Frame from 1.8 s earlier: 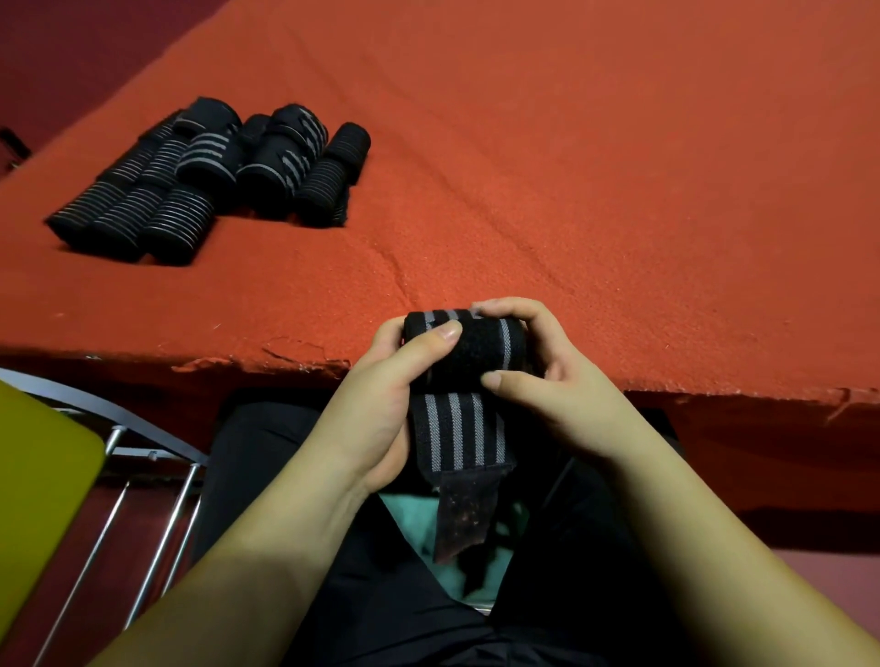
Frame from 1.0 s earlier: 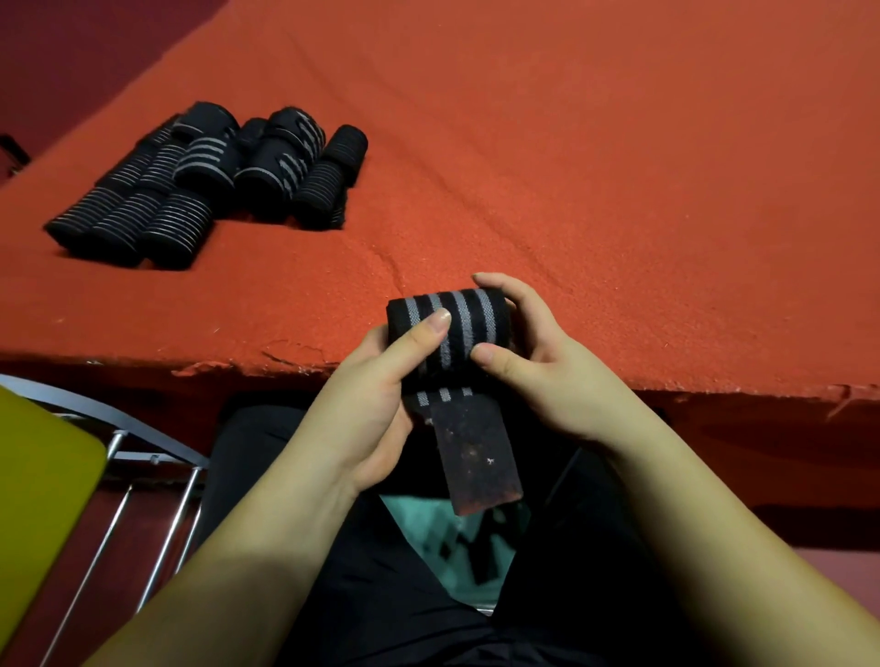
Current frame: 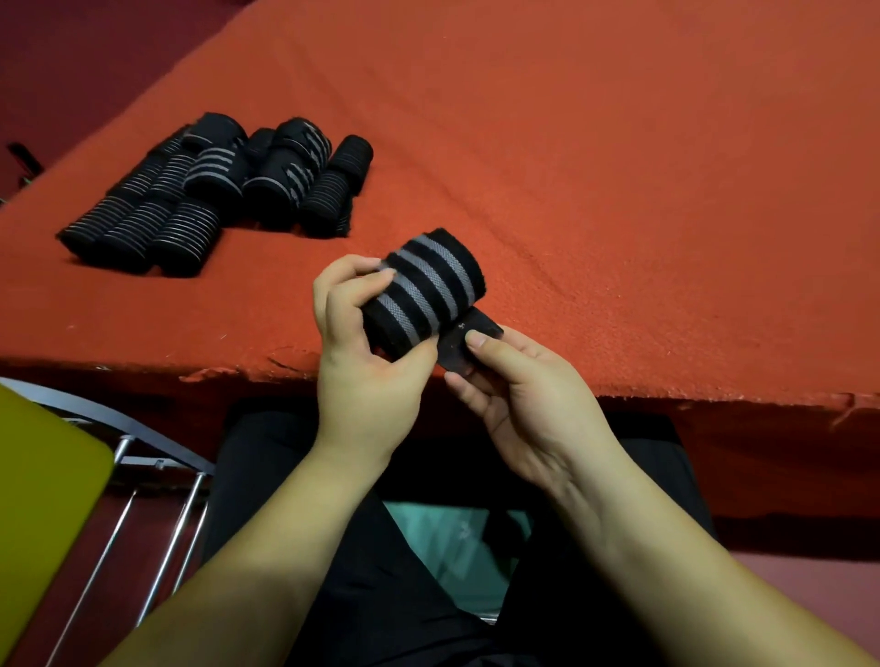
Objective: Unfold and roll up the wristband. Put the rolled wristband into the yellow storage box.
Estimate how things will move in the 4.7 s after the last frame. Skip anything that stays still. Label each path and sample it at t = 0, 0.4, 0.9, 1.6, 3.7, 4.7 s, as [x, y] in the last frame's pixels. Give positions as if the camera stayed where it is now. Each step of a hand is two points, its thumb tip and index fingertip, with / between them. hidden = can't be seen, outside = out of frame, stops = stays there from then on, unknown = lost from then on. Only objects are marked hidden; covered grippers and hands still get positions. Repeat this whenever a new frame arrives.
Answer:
black wristband with wide gray stripes: [424, 292] [406, 276] [343, 267] [249, 234] hidden hidden
black wristband with thin stripes: [351, 160] [351, 160] [351, 160] [351, 160] [362, 141] outside
left hand: [430, 328]/[391, 276] [402, 306]/[377, 268] [341, 315]/[328, 268] [248, 262]/[202, 221] [355, 131]/[347, 140] outside
right hand: [463, 337]/[451, 326] [443, 309]/[424, 294] [325, 249]/[311, 262] [229, 202]/[250, 251] [364, 151]/[372, 148] outside

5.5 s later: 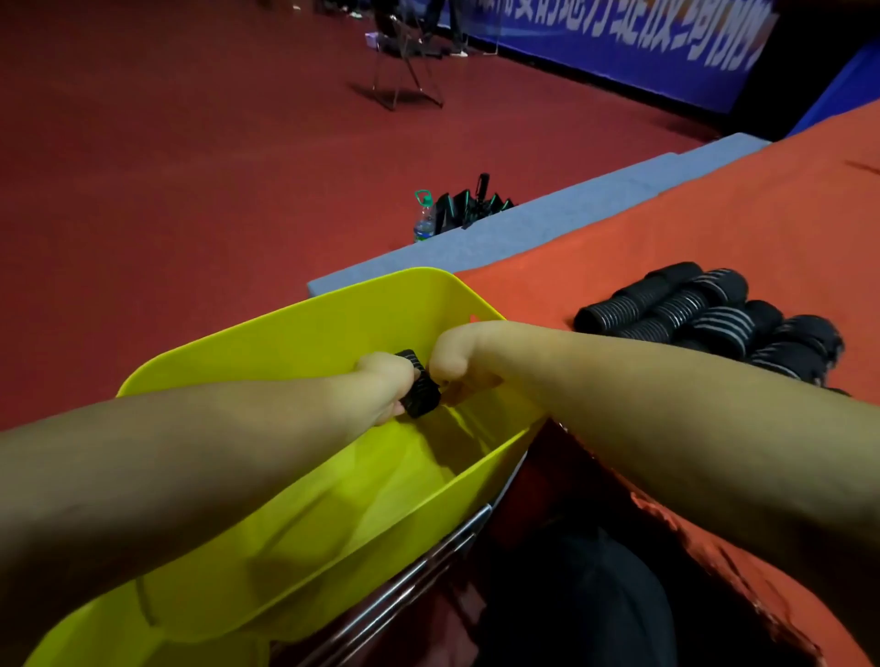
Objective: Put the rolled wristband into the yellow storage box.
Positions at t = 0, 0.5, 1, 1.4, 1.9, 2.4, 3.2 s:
black wristband with thin stripes: [417, 384] [425, 390] [434, 397] stops
black wristband with wide gray stripes: [808, 338] [808, 338] [808, 338] [808, 338] [808, 338] [819, 343] [746, 299]

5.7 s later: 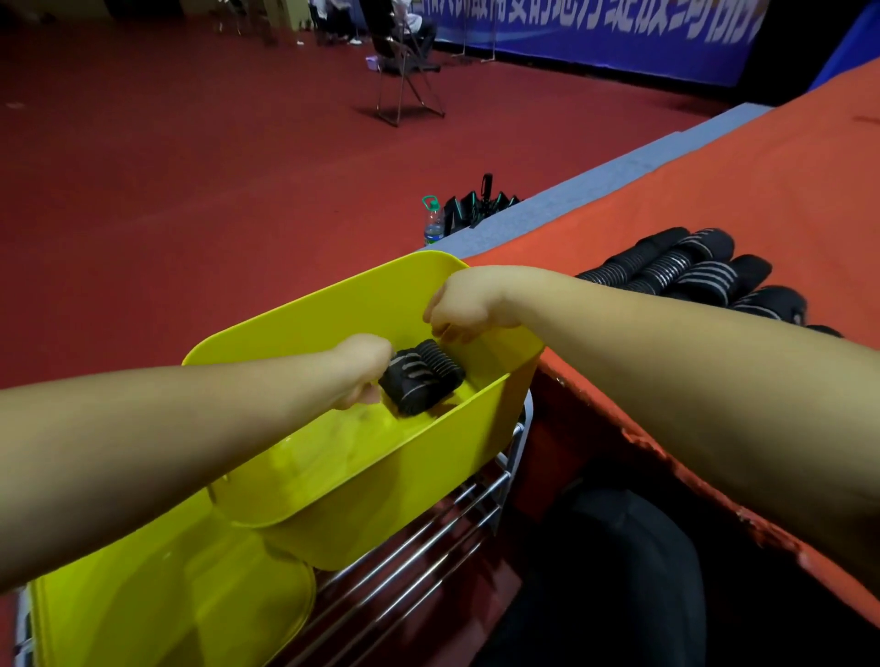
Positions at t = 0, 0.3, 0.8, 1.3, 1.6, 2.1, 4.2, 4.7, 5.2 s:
black wristband with thin stripes: [748, 272] [748, 272] [748, 272] [761, 274] [768, 275] [834, 238] hidden hidden [377, 405]
left hand: [391, 356]/[394, 362] [489, 257]/[491, 260] [751, 234]/[760, 244] [767, 251]/[751, 259] [779, 265]/[770, 268] [859, 227]/[829, 231] unknown
right hand: [440, 324]/[437, 329] [588, 238]/[572, 236] [835, 283]/[819, 288] [762, 283]/[776, 298] [753, 277]/[762, 295] [844, 252]/[849, 233] [392, 372]/[382, 376] unknown

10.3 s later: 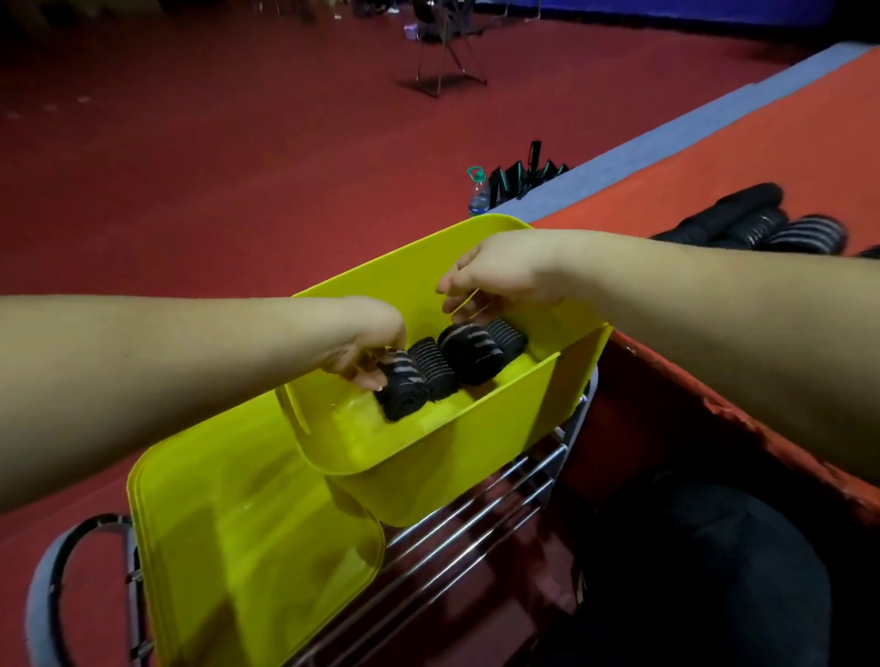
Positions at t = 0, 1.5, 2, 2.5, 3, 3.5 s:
black wristband with thin stripes: [749, 201] hidden [776, 163] [800, 89] [569, 223] [415, 308]
right hand: [445, 289]/[437, 293] [789, 211]/[782, 224] [803, 174]/[790, 169] [799, 122]/[788, 112] [573, 253]/[558, 240] [430, 324]/[426, 313]

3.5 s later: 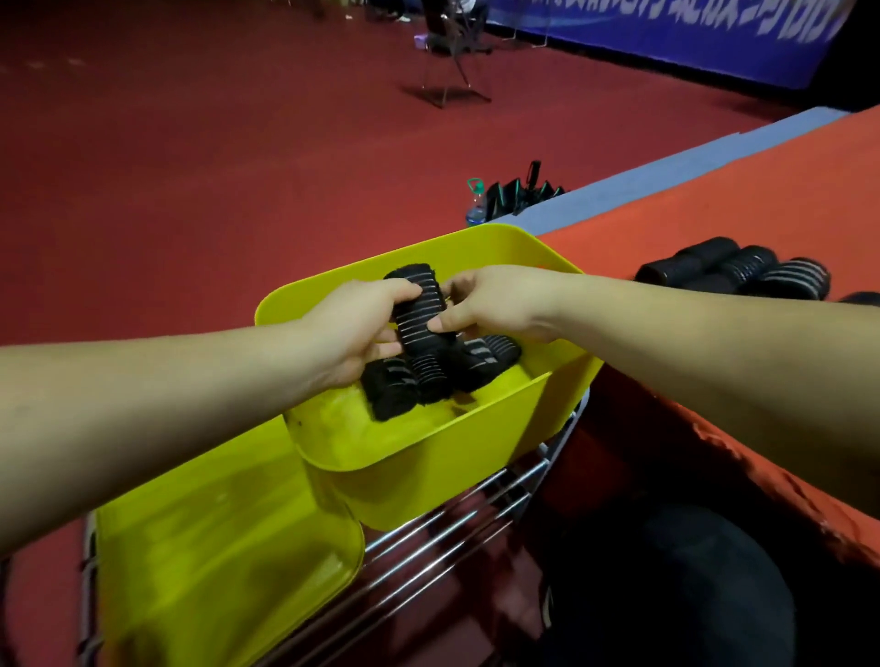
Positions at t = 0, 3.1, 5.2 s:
black wristband with thin stripes: [419, 309] [349, 409] hidden
left hand: [418, 291]/[425, 294] [353, 371]/[367, 371] outside
right hand: [432, 327]/[429, 316] [439, 328]/[438, 331] outside

